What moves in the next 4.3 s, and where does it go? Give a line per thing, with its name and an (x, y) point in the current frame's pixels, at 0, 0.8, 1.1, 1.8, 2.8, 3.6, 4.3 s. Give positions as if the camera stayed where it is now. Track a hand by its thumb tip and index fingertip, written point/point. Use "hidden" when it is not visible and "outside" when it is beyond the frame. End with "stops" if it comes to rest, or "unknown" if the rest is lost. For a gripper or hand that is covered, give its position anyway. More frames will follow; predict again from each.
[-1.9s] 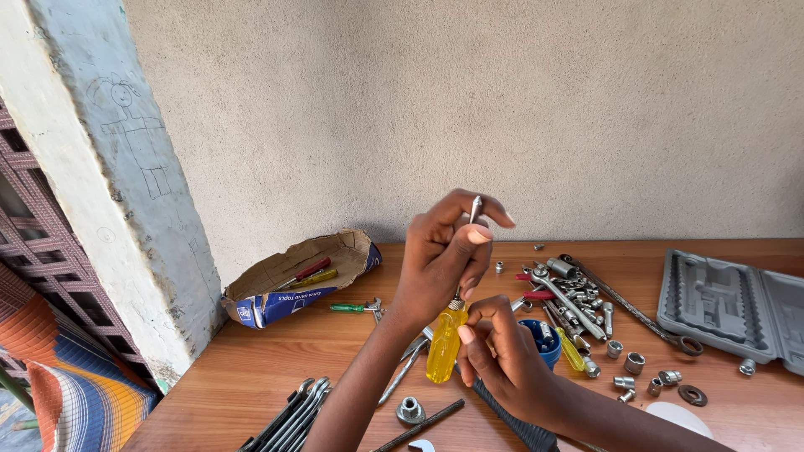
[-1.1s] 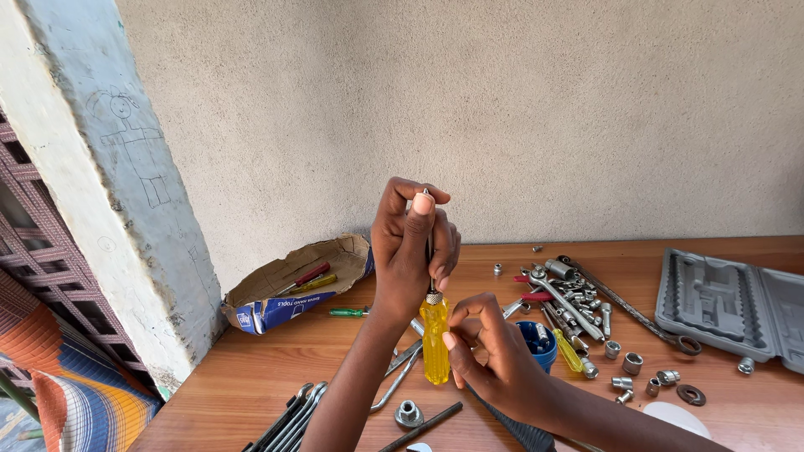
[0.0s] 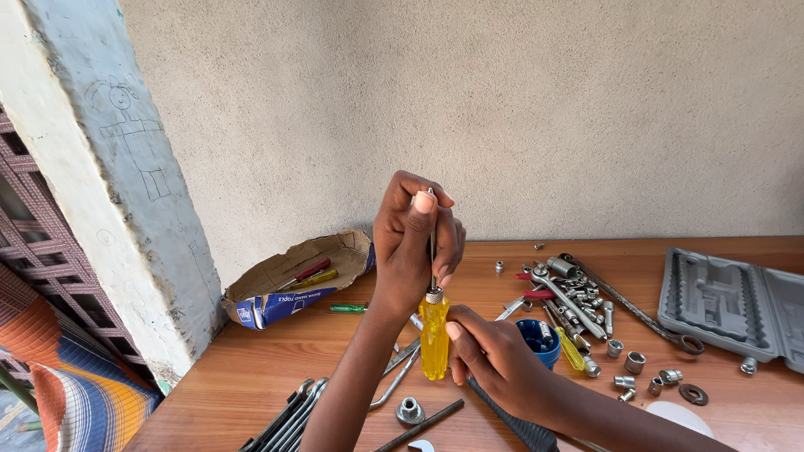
left hand: (415, 194)/(441, 206) (432, 200)/(455, 217) (423, 196)/(449, 213) (404, 184)/(433, 204) (433, 202)/(458, 226) (428, 190)/(452, 210) (397, 177)/(416, 189)

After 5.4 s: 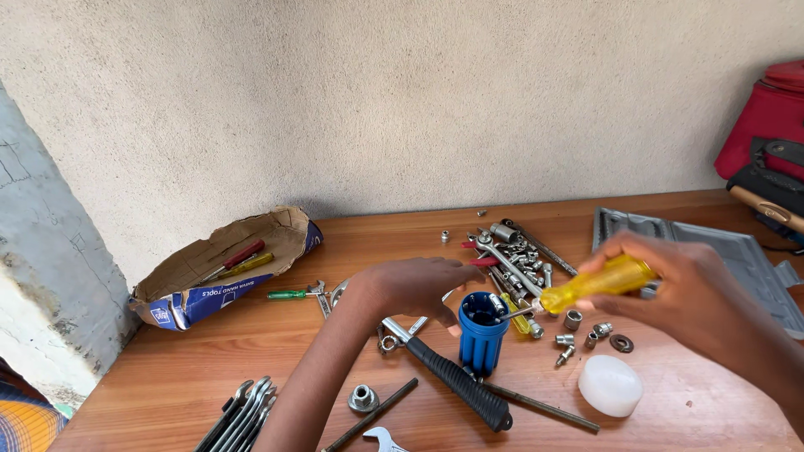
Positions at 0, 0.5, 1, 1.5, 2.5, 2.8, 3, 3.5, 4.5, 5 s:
large yellow-handled screwdriver: (563, 298) (567, 270) (631, 319) (665, 312) (651, 314) (651, 319) (654, 316) (643, 312) (650, 321) (529, 246)
left hand: (454, 335)/(483, 275) (508, 323)/(507, 262) (610, 352)/(609, 275) (676, 338)/(653, 313) (657, 336)/(634, 314) (657, 340)/(637, 317) (657, 341)/(637, 320) (650, 337)/(629, 315) (657, 344)/(636, 319) (530, 273)/(525, 243)
right hand: (583, 308)/(596, 275) (558, 200)/(575, 170) (620, 269)/(634, 246) (669, 265)/(690, 243) (593, 229)/(576, 161) (624, 199)/(609, 120) (611, 243)/(579, 185) (595, 236)/(565, 178) (707, 214)/(620, 159) (637, 213)/(675, 200)

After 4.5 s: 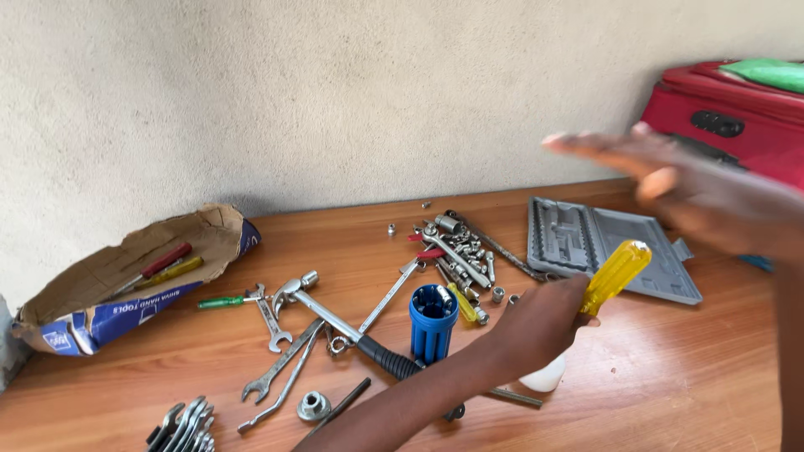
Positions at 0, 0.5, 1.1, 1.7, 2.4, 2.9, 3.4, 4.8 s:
large yellow-handled screwdriver: (594, 298) (484, 232) (358, 325) (385, 359) (378, 394) (394, 413) outside (412, 436)
claw hammer with black grip: (363, 342) (363, 342) (363, 342) (363, 342) (363, 342) (359, 349) (358, 347) (349, 353)
left hand: (600, 318)/(582, 296) (486, 260)/(480, 230) (369, 341)/(356, 323) (395, 374)/(389, 350) (393, 407)/(382, 376) (408, 429)/(399, 400) outside/(432, 442) outside/(409, 415)
right hand: (652, 194)/(567, 143) (588, 195)/(621, 181) (399, 369)/(393, 285) (420, 372)/(400, 316) (473, 430)/(460, 401) (460, 439)/(448, 406) (460, 438)/(445, 402) (462, 440)/(442, 416)

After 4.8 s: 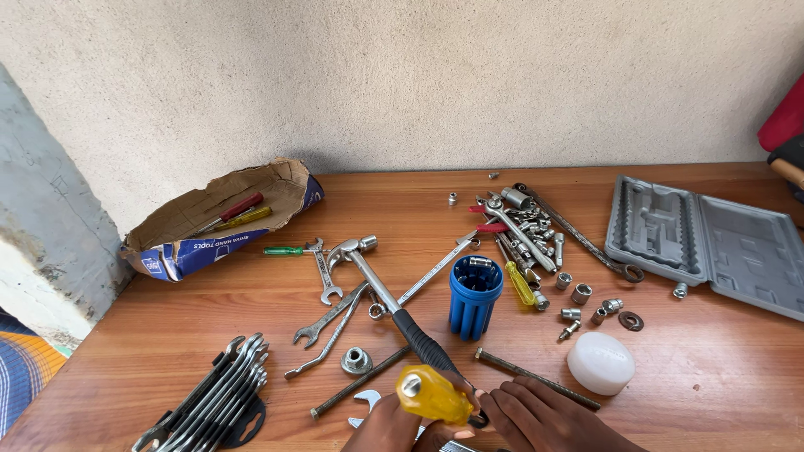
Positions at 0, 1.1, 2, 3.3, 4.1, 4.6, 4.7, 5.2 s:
large yellow-handled screwdriver: (452, 407) outside (496, 364) (525, 401) (539, 400) (528, 409) (519, 399) (520, 373)
claw hammer with black grip: (400, 315) (400, 317) (367, 285) (384, 294) stops
left hand: (457, 425)/(452, 386) outside/(575, 435) (475, 382)/(498, 344) (456, 399)/(453, 356) (459, 407)/(458, 364) stops
right hand: (505, 422)/(487, 395) (500, 425)/(486, 395) (561, 444)/(566, 312) (660, 413)/(626, 432) (594, 415)/(567, 377) (600, 420)/(576, 388) (598, 422)/(573, 391) (574, 375)/(559, 346)

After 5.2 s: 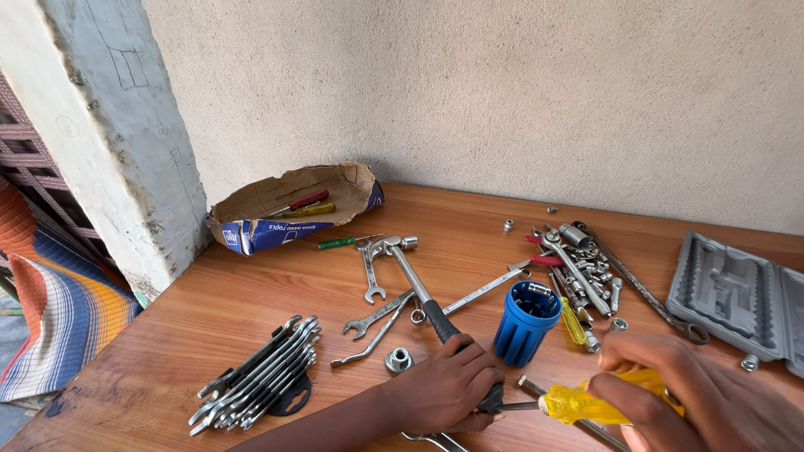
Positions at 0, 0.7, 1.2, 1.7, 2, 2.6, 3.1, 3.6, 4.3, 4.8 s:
large yellow-handled screwdriver: (565, 403) (554, 421) (552, 421) (544, 401) (537, 369) (538, 349) (549, 361) (577, 357) (573, 345) (587, 341)
claw hammer with black grip: (431, 306) (432, 313) (433, 313) (431, 314) (432, 313) (433, 319) (435, 322) (434, 318) (441, 323) (443, 327)
left hand: (494, 423)/(495, 381) (490, 428)/(489, 383) (491, 427)/(487, 383) (491, 428)/(484, 383) (492, 424)/(484, 383) (501, 438)/(492, 389) (499, 435)/(494, 395) (502, 440)/(491, 406) (502, 442)/(504, 407) (485, 414)/(509, 404)
right hand: (623, 417)/(611, 383) (588, 449)/(596, 396) (583, 433)/(604, 394) (578, 389)/(549, 319) (534, 340)/(539, 298) (552, 309)/(520, 239) (591, 312)/(553, 279) (640, 316)/(605, 248) (619, 304)/(611, 257) (646, 292)/(639, 243)

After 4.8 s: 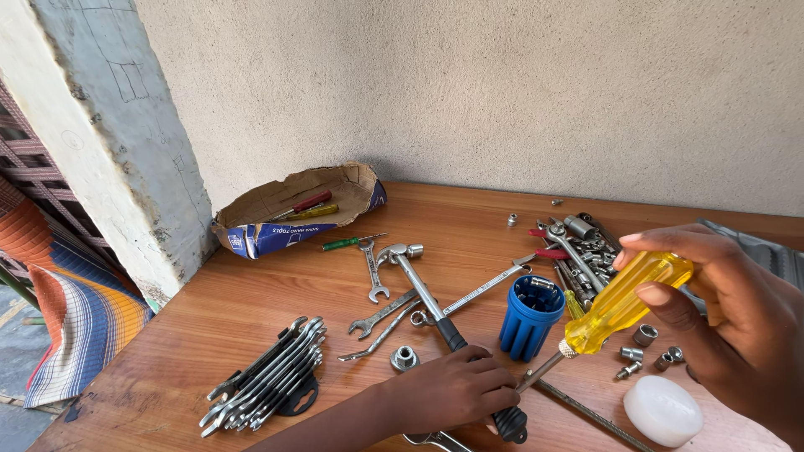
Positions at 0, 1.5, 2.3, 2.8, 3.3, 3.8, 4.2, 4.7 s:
large yellow-handled screwdriver: (584, 335) (580, 344) (594, 360) (567, 412) (550, 425) (561, 428) (561, 419) (562, 419)
left hand: (488, 411)/(512, 400) (496, 415)/(523, 417) (492, 426)/(506, 428) (505, 426)/(506, 423) outside/(510, 429) outside/(518, 427) (503, 449)/(518, 417) (504, 449)/(519, 417)
right hand: (643, 285)/(635, 234) (654, 303)/(653, 254) (662, 323)/(655, 266) (603, 391)/(589, 337) (587, 423)/(568, 366) (598, 438)/(561, 365) (592, 434)/(560, 358) (595, 434)/(564, 364)

